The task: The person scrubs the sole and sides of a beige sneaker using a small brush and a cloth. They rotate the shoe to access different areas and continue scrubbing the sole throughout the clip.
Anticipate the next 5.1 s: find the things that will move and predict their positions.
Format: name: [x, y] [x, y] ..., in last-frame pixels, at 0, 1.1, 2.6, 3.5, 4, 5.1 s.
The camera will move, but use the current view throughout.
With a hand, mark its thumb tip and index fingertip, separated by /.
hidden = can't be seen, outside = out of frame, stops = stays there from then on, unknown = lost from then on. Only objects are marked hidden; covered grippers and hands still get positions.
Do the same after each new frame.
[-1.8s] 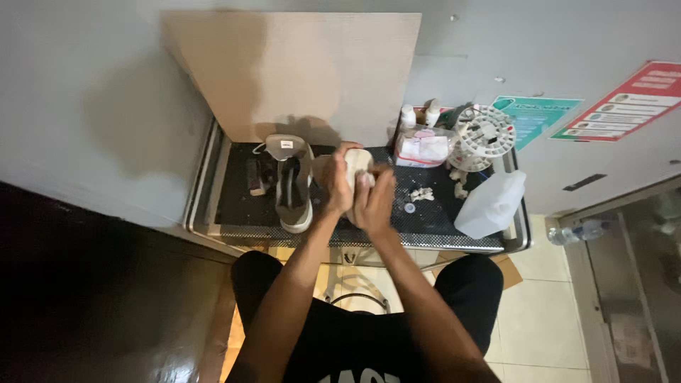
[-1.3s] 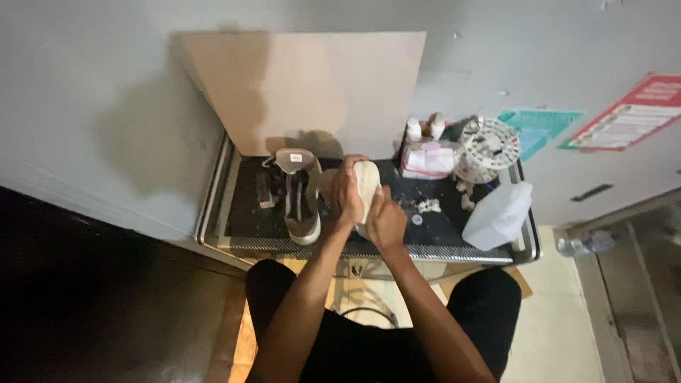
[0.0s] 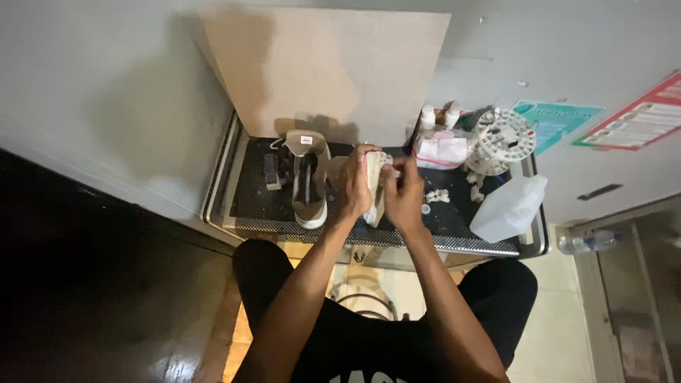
beige sneaker with white sole: [369, 185] [380, 179] [383, 177] [371, 184] stops
crumpled white cleaning cloth: [390, 172] [394, 164] hidden [390, 167] [381, 179] [388, 199]
left hand: [358, 163]/[379, 156] [375, 163]/[404, 157] [376, 157]/[406, 154] [372, 153]/[380, 142] [371, 155]/[385, 151] [373, 154]/[378, 150]
right hand: [390, 171]/[393, 169] [395, 173]/[398, 173] [390, 174]/[393, 182] [399, 175]/[393, 174] [378, 191]/[380, 190] [387, 206]/[387, 214]

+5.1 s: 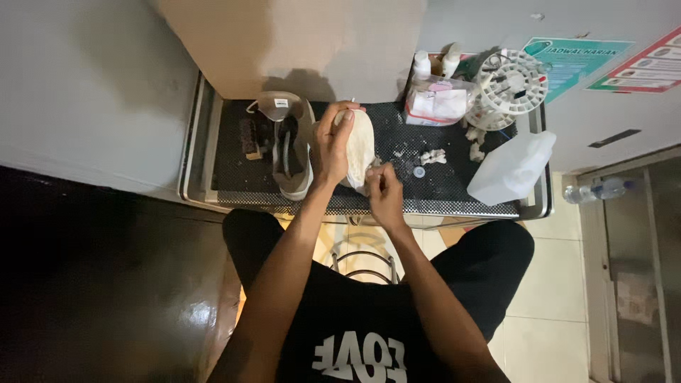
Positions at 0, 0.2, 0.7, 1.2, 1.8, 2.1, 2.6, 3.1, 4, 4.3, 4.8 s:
crumpled white cleaning cloth: [373, 166] [367, 164] [364, 156] [362, 163] [370, 160] [375, 161] [371, 154] [371, 154] [361, 169] [383, 159] [380, 150]
left hand: [350, 117]/[357, 111] [342, 122]/[351, 117] [329, 120]/[339, 115] [331, 120]/[339, 115] [349, 128]/[355, 121] [358, 128]/[362, 120] [352, 126]/[357, 120] [344, 126]/[361, 121] [320, 115]/[358, 113] [348, 126]/[375, 122] [349, 125]/[378, 121]
right hand: [373, 174]/[374, 182] [372, 166]/[368, 168] [363, 167]/[364, 170] [363, 174]/[360, 171] [371, 168]/[373, 177] [375, 173]/[374, 178] [372, 161]/[369, 171] [372, 157]/[370, 159] [360, 178]/[359, 178] [383, 173]/[382, 171] [382, 165]/[379, 146]

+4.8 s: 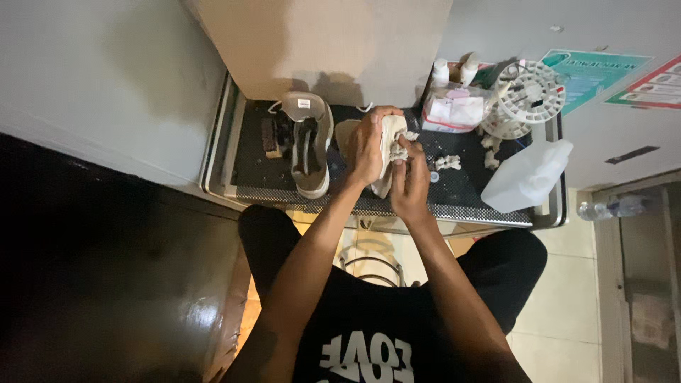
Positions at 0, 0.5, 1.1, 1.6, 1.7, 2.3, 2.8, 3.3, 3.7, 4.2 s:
beige sneaker with white sole: [383, 152] [381, 151] [387, 151] [387, 149] [388, 150] [395, 150] [393, 152] [396, 144] [395, 150] [386, 150]
crumpled white cleaning cloth: [401, 148] [391, 166] [405, 137] [407, 128] [404, 136] [413, 121] [406, 128] [401, 158] [415, 106] [398, 154]
left hand: [373, 122]/[401, 121] [370, 121]/[398, 120] [384, 121]/[409, 121] [386, 113]/[408, 112] [386, 114]/[412, 115] [404, 115]/[428, 117] [392, 118]/[428, 125] [393, 107]/[428, 118] [396, 128]/[415, 125] [374, 125]/[409, 129]
right hand: [403, 163]/[401, 144] [392, 176]/[390, 164] [406, 150]/[406, 140] [404, 140]/[423, 116] [401, 149]/[403, 136] [422, 137]/[417, 142] [409, 139]/[409, 134] [400, 166]/[407, 149] [425, 125]/[424, 125] [403, 157]/[404, 161]

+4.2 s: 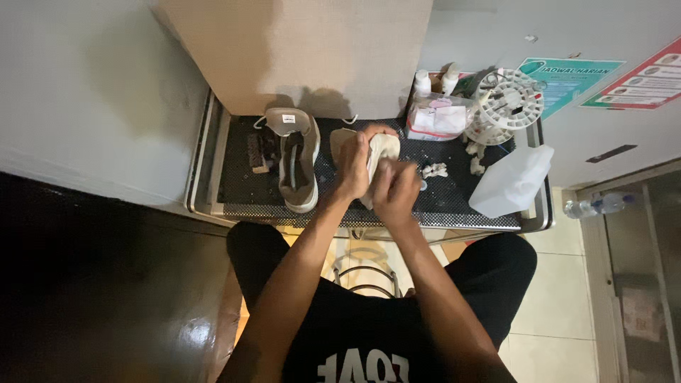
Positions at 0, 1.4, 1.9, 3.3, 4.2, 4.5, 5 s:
crumpled white cleaning cloth: [384, 168] [395, 202] hidden [390, 183] [376, 185] hidden hidden
left hand: [358, 141]/[394, 142] [360, 124]/[388, 133] [364, 124]/[374, 145] [356, 151]/[374, 144] [367, 137]/[390, 136] [378, 132]/[400, 135] [371, 126]/[395, 128]
right hand: [389, 170]/[390, 174] [355, 187]/[359, 161] [374, 135]/[362, 125] [394, 184]/[391, 189] [375, 194]/[376, 198] [376, 167]/[377, 167] [378, 152]/[380, 153]

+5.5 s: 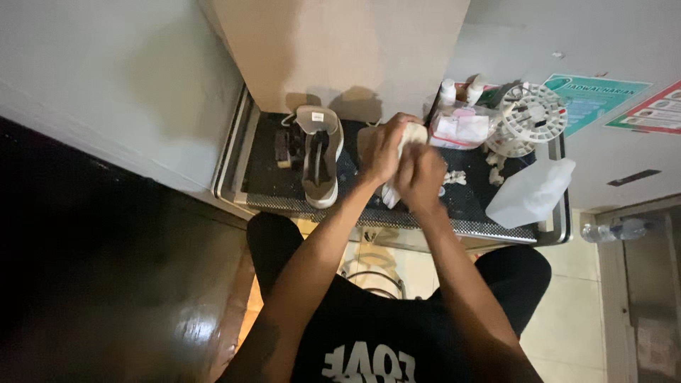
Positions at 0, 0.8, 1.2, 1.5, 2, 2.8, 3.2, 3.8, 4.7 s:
beige sneaker with white sole: [396, 161] [395, 163] [399, 160] [403, 161] [413, 189] [438, 234] [436, 233] [410, 195] [457, 156]
crumpled white cleaning cloth: hidden [407, 140] [399, 174] [415, 164] [431, 166] [437, 187] [423, 187] [408, 215] [524, 135]
left hand: [404, 120]/[423, 126] [409, 146]/[410, 131] [401, 138]/[402, 118] [411, 160]/[397, 132] [419, 170]/[420, 125] [432, 172]/[449, 157] [424, 160]/[445, 160] [383, 157]/[394, 148] [389, 172]/[371, 149]
right hand: [409, 159]/[408, 158] [417, 158]/[415, 156] [395, 188]/[404, 169] [414, 174]/[420, 160] [426, 169]/[434, 166] [438, 193]/[430, 170] [416, 198]/[423, 205] [407, 218]/[406, 183] [535, 150]/[519, 154]

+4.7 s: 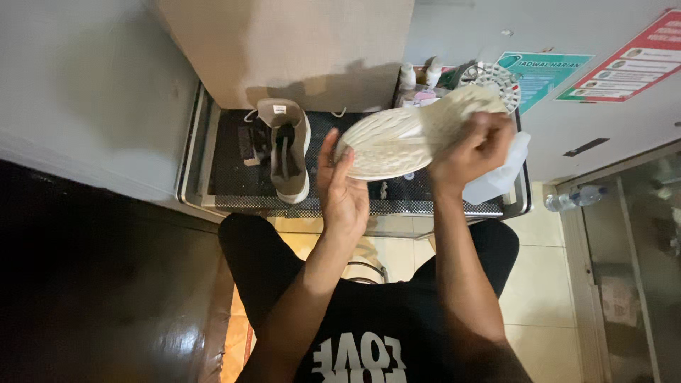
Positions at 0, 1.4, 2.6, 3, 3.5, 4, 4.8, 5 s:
beige sneaker with white sole: [417, 135] [351, 145] [362, 137] [349, 134] [370, 136] [367, 138] [357, 130] [354, 129]
crumpled white cleaning cloth: [479, 110] [389, 182] [377, 116] [372, 144] [398, 115] [390, 189] [398, 183] [395, 161]
left hand: [353, 157]/[334, 136] [357, 178]/[311, 125] [378, 179]/[331, 121] [372, 179]/[320, 128] [387, 194]/[346, 134] [371, 195]/[318, 118] [386, 182]/[301, 113] [377, 176]/[300, 118]
right hand: [490, 123]/[475, 129] [396, 207]/[388, 170] [375, 118]/[378, 127] [381, 163]/[375, 131] [400, 127]/[404, 119] [391, 207]/[394, 187] [395, 198]/[403, 193] [389, 174]/[404, 178]

